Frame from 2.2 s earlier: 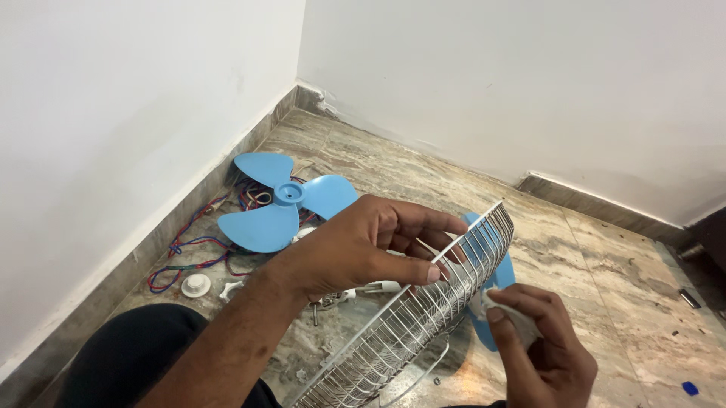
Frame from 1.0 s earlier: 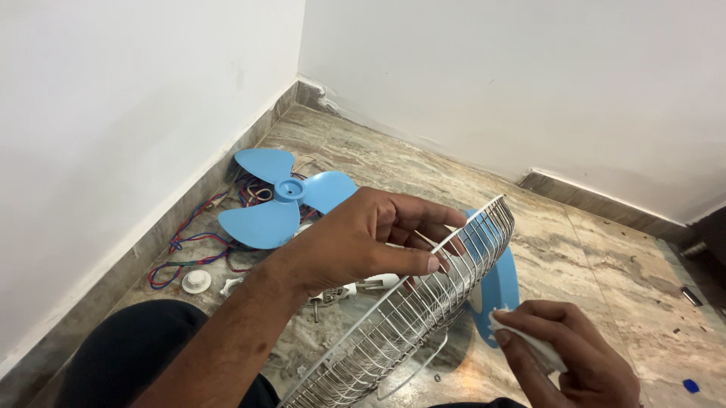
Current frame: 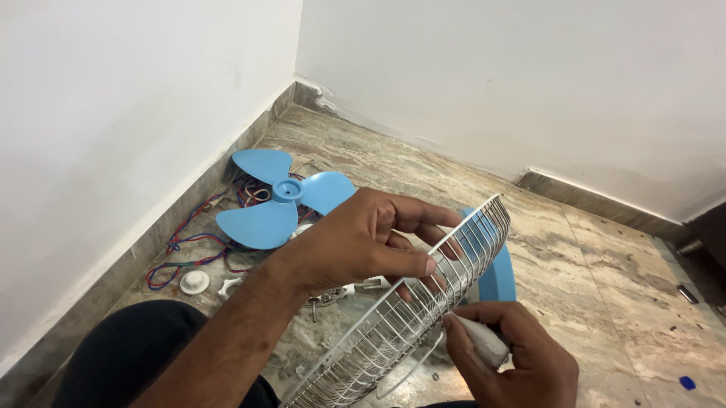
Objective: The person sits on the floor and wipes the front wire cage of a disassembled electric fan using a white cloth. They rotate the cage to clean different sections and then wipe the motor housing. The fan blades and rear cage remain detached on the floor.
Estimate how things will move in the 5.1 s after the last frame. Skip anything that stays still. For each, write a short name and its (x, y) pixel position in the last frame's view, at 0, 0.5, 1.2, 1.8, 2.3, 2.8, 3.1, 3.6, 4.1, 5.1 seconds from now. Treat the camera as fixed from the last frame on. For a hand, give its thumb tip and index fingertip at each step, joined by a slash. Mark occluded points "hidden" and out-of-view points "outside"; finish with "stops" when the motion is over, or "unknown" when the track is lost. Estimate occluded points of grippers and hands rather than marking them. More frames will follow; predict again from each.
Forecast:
small white cloth: (481, 340) (487, 328) (489, 342) (501, 325) (495, 329) (493, 344) (484, 346) (491, 342) (497, 347) (491, 339)
right hand: (447, 319)/(458, 314) (462, 311)/(464, 304) (457, 329)/(462, 321) (477, 310)/(482, 300) (471, 316)/(480, 306) (465, 335)/(472, 320) (454, 340)/(462, 319) (460, 325)/(461, 318) (467, 333)/(467, 314) (461, 318)/(471, 309)

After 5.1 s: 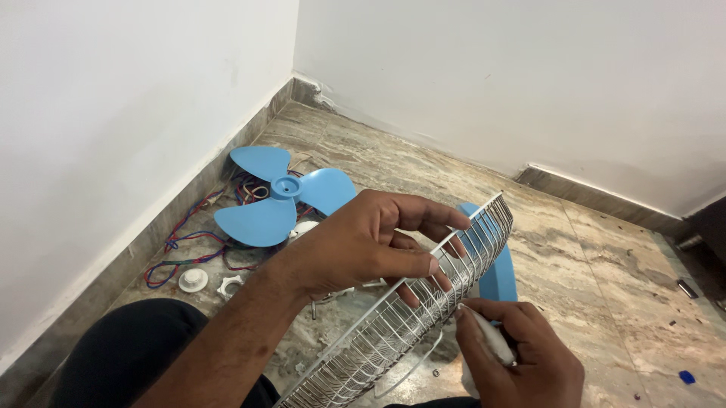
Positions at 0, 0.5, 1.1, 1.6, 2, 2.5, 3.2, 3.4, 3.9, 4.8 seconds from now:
white wire fan cage: (399, 316) (399, 317) (398, 318) (399, 316) (397, 318) (398, 317) (383, 272) (377, 266) (367, 260) (363, 261)
small white cloth: (490, 335) (474, 341) (485, 337) (498, 333) (491, 337) (479, 355) (454, 304) (401, 310) (376, 327) (350, 346)
left hand: (433, 267)/(463, 222) (432, 268)/(462, 223) (432, 268)/(461, 222) (435, 264)/(463, 219) (434, 263)/(462, 220) (433, 265)/(463, 220) (386, 184)/(386, 165) (373, 170)/(372, 184) (352, 158)/(353, 173) (348, 158)/(351, 175)
right hand: (460, 314)/(471, 305) (447, 320)/(463, 304) (461, 313)/(472, 303) (491, 321)/(490, 308) (463, 332)/(464, 312) (453, 352)/(452, 334) (450, 309)/(455, 290) (392, 308)/(396, 296) (362, 322)/(367, 314) (334, 335)/(335, 321)

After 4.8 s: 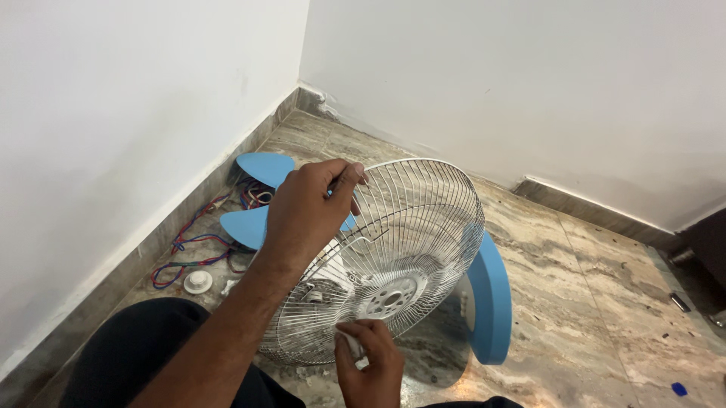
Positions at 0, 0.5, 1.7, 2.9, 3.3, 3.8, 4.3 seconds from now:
white wire fan cage: (372, 265) (376, 263) (374, 256) (332, 320) (274, 309) (274, 293) (297, 288)
small white cloth: (355, 349) (422, 337) (478, 334) (385, 362) (308, 390) (300, 373) (315, 312)
left hand: (360, 167)/(361, 183) (350, 163)/(349, 174) (307, 135)/(315, 169) (211, 125)/(265, 180) (227, 160)/(260, 176) (239, 179)/(264, 185) (250, 182)/(276, 184)
right hand: (339, 338)/(340, 325) (428, 322)/(423, 310) (493, 325)/(478, 314) (386, 356)/(377, 338) (301, 401)/(297, 369) (296, 376)/(292, 353) (314, 316)/(311, 302)

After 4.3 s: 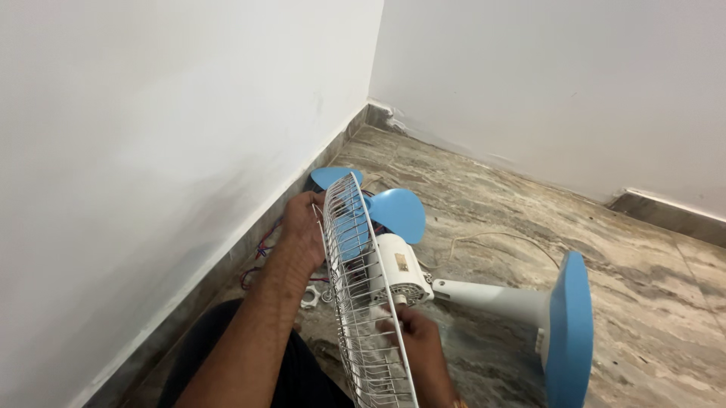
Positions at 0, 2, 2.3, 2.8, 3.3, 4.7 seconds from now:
white wire fan cage: (363, 299) (355, 301) (362, 300) (371, 294) (375, 293) (382, 280)
small white cloth: (381, 324) hidden (374, 364) (364, 319) (341, 255) (335, 225)
right hand: (380, 328)/(378, 314) outside/(376, 399) (374, 377)/(364, 343) (375, 344)/(359, 312) (338, 259)/(339, 250) (341, 234)/(341, 224)

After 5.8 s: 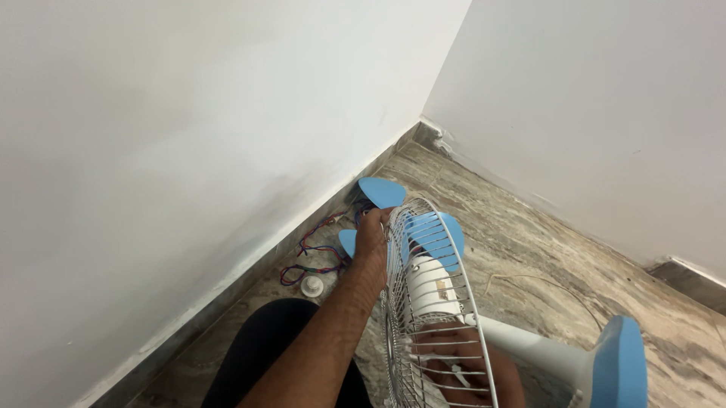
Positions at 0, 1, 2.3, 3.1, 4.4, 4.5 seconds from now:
small white cloth: (445, 368) (440, 374) (440, 380) (441, 405) (429, 374) (433, 379)
right hand: (443, 341)/(426, 335) (437, 383)/(431, 361) (420, 372)/(421, 347) outside/(429, 390) (422, 362)/(409, 349) (430, 365)/(417, 353)

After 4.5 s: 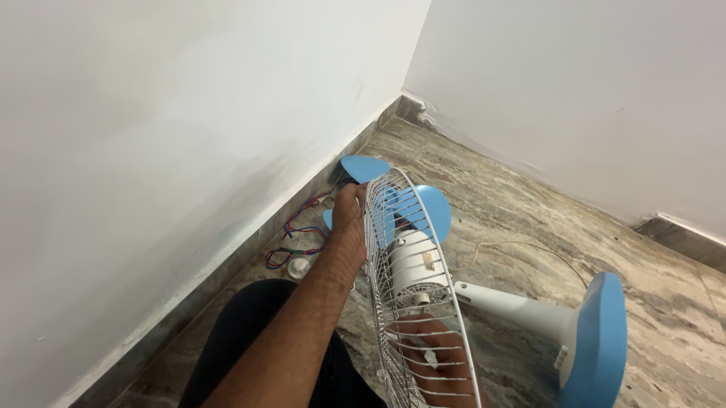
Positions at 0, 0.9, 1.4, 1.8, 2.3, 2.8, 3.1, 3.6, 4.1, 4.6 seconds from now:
white wire fan cage: (408, 296) (405, 299) (406, 300) (404, 301) (403, 303) (403, 303) (400, 306) (383, 306) (374, 307) (362, 310)
small white cloth: (424, 352) (436, 375) (430, 367) (441, 385) (439, 405) (433, 384) (431, 371) (423, 371) outside outside
left hand: (363, 185)/(387, 183) (359, 187)/(385, 184) (361, 188)/(390, 184) (361, 188)/(390, 182) (358, 188)/(392, 183) (362, 184)/(393, 184) (362, 191)/(392, 189) (358, 193)/(378, 197) (350, 190)/(379, 200) (350, 187)/(362, 195)
right hand: (421, 340)/(407, 328) (417, 359)/(402, 348) (415, 348)/(401, 334) (423, 349)/(407, 352) outside/(419, 387) (428, 371)/(413, 353) (406, 362)/(401, 347) (405, 381)/(400, 362) outside/(395, 398) outside

